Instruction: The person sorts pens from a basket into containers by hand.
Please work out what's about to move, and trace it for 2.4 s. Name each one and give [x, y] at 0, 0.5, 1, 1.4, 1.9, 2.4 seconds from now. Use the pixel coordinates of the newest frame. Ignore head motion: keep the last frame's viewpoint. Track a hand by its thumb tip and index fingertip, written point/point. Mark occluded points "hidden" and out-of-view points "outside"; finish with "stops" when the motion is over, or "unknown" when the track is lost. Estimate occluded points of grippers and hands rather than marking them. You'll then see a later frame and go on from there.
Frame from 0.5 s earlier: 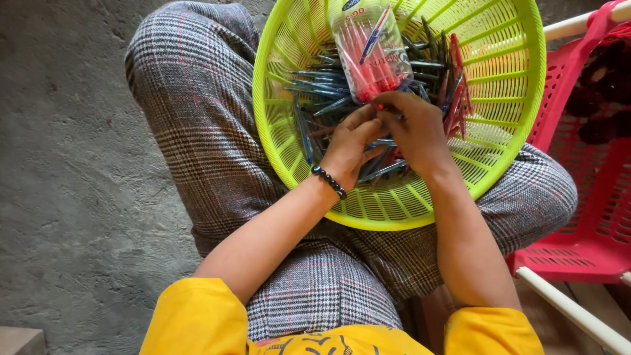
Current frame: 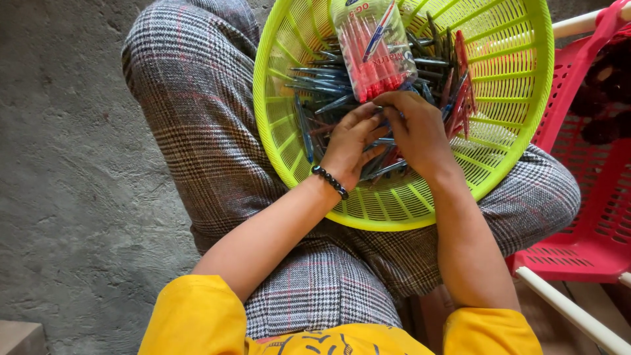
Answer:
red pen: hidden hidden [412, 131] [403, 145] [414, 136] [425, 127]
left hand: [373, 117]/[378, 106] [372, 121]/[371, 108] [388, 157]/[396, 146] [383, 170]/[382, 170] [401, 142]/[390, 138] [395, 111]/[399, 109]
right hand: [388, 109]/[380, 97] [396, 114]/[383, 92] [425, 128]/[421, 121] [423, 137]/[413, 125] [429, 135]/[425, 123] [444, 151]/[443, 141]

